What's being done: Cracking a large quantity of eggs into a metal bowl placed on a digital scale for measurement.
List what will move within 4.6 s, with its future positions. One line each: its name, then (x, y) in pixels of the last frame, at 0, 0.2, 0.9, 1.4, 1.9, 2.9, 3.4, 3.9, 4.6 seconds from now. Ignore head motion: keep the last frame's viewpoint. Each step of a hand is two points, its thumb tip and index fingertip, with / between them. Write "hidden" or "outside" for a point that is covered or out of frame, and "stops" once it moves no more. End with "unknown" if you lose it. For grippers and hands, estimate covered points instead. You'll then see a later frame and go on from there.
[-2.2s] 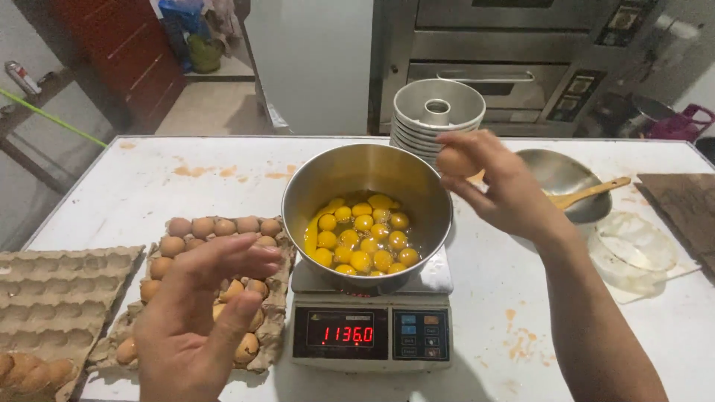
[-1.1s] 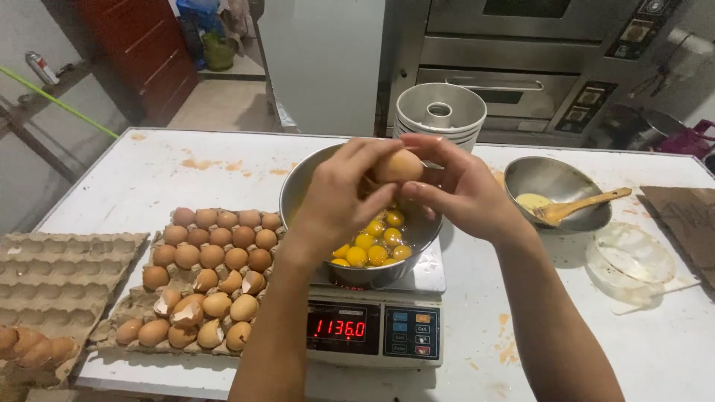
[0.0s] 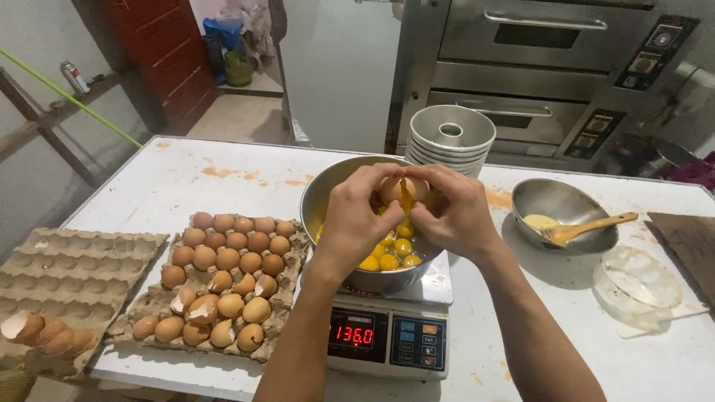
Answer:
brown egg: (402, 190) (403, 190) (385, 195) (396, 203) (369, 180) (191, 277) (198, 275) stops
brown egg: (173, 276) (173, 276) (173, 276) (173, 276) (173, 276) hidden hidden (345, 192) (449, 194)
left hand: (396, 203)/(406, 167) (387, 206)/(397, 171) (382, 207)/(386, 177) (389, 218)/(408, 197) (373, 195)/(377, 164) (197, 257)/(184, 257) (162, 273)/(162, 262) (342, 199)/(328, 180) (352, 184)/(342, 155)
right hand: (408, 203)/(400, 168) (428, 198)/(399, 168) (429, 188)/(408, 172) (407, 192)/(420, 158) (421, 183)/(426, 154) (461, 159)/(468, 119) (464, 160)/(480, 118) (415, 212)/(410, 167) (445, 199)/(442, 175)

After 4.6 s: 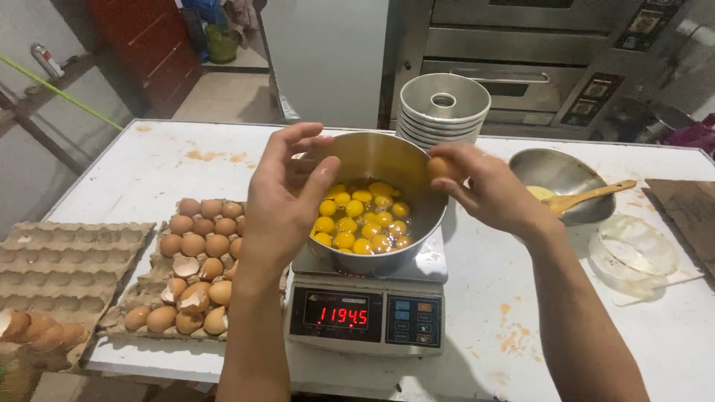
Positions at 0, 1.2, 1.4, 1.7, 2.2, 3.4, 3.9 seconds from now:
brown egg: (444, 169) (390, 175) (390, 176) (384, 180) (381, 176) (394, 193) (372, 168)
left hand: (336, 163)/(325, 131) (384, 194)/(380, 153) (385, 199)/(382, 160) (382, 201)/(378, 164) (376, 198)/(375, 158) (383, 212)/(404, 175) (364, 192)/(377, 151)
right hand: (440, 175)/(436, 148) (404, 189)/(388, 155) (418, 167)/(391, 147) (431, 156)/(398, 153) (413, 161)/(400, 155) (405, 174)/(417, 145) (398, 177)/(419, 146)

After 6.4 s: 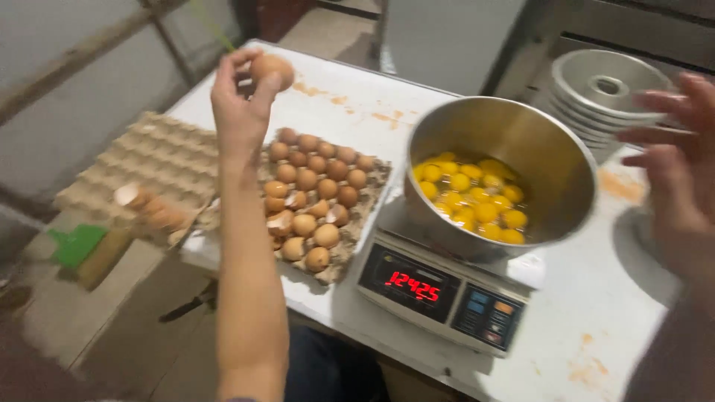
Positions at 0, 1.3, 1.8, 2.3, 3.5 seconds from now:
brown egg: (271, 73) (634, 158) (587, 164) (573, 167) (568, 175)
left hand: (274, 77)/(260, 55) (551, 161)/(547, 120) (545, 186)/(590, 138) (538, 189)/(575, 145) (533, 196)/(573, 158)
right hand: (659, 144)/(682, 83) (596, 179)/(599, 138) (574, 170)/(566, 148) (543, 189)/(556, 139) (583, 149)/(605, 119)

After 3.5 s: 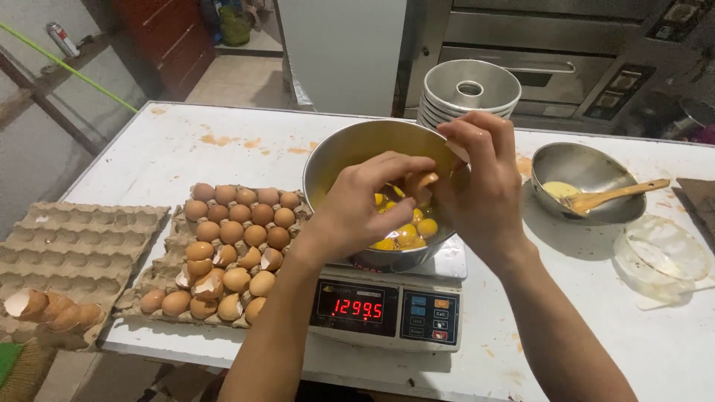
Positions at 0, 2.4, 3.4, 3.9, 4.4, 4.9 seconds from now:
brown egg: (422, 182) hidden (180, 227) stops
brown egg: (208, 231) hidden (435, 175) (470, 159) (432, 171) (414, 171)
left hand: (414, 202)/(434, 162) (198, 229)/(198, 214) (436, 186)/(415, 140) (401, 176)/(396, 135) (412, 197)/(428, 147) (410, 191)/(413, 149)
right hand: (443, 152)/(444, 126) (520, 117)/(518, 74) (429, 200)/(420, 143) (462, 169)/(463, 131) (432, 171)/(418, 149) (417, 193)/(410, 152)

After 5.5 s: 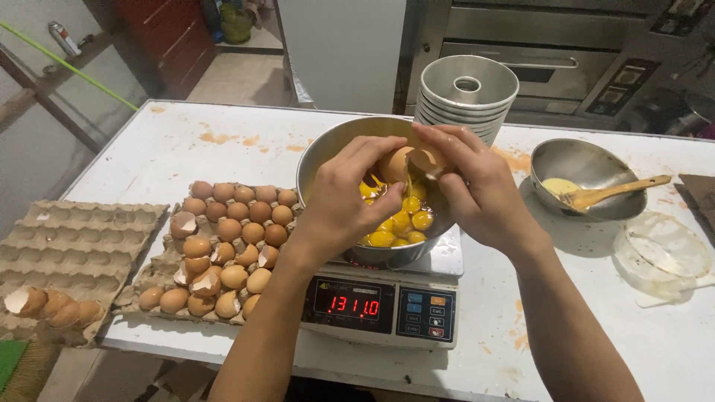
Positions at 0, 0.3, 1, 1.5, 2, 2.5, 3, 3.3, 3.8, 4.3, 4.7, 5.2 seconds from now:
brown egg: (411, 163) (414, 168) (405, 170) (417, 184) (394, 155) (407, 168) hidden hidden hidden (205, 226) stops
brown egg: (228, 229) (228, 229) (228, 229) (228, 229) (228, 229) (228, 229) (228, 229) (228, 229) (190, 173) (404, 167) (460, 155) (470, 150)
left hand: (406, 186)/(405, 140) (406, 189)/(407, 146) (394, 185)/(399, 150) (405, 201)/(430, 162) (393, 183)/(407, 130) (415, 190)/(413, 131) (203, 215)/(201, 206) (218, 229)/(224, 214) (198, 178)/(184, 170) (418, 189)/(391, 153) (417, 179)/(395, 138) (388, 167)/(376, 131)
right hand: (448, 174)/(414, 128) (448, 162)/(419, 128) (434, 160)/(433, 123) (428, 164)/(436, 120) (430, 160)/(453, 108) (453, 170)/(449, 89) (502, 130)/(511, 71) (488, 137)/(508, 67) (497, 125)/(515, 80) (420, 196)/(419, 142) (451, 181)/(456, 132) (461, 172)/(455, 129)

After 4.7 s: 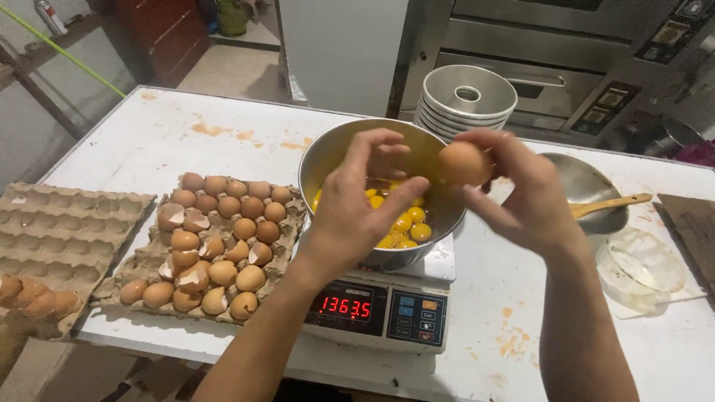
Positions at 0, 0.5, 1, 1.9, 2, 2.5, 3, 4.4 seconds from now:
brown egg: (464, 164) (471, 159) (473, 148) (414, 170) (415, 169) (408, 176) (409, 176) (421, 168)
left hand: (423, 185)/(403, 143) (394, 172)/(384, 135) (402, 184)/(404, 155) (397, 194)/(412, 146) (394, 194)/(413, 148) (392, 196)/(410, 151) (393, 193)/(406, 152) (426, 196)/(422, 143)
right hand: (453, 189)/(461, 141) (461, 180)/(458, 138) (459, 169)/(464, 124) (426, 192)/(417, 145) (437, 183)/(420, 144) (453, 160)/(427, 154) (425, 172)/(438, 129) (456, 168)/(466, 129)

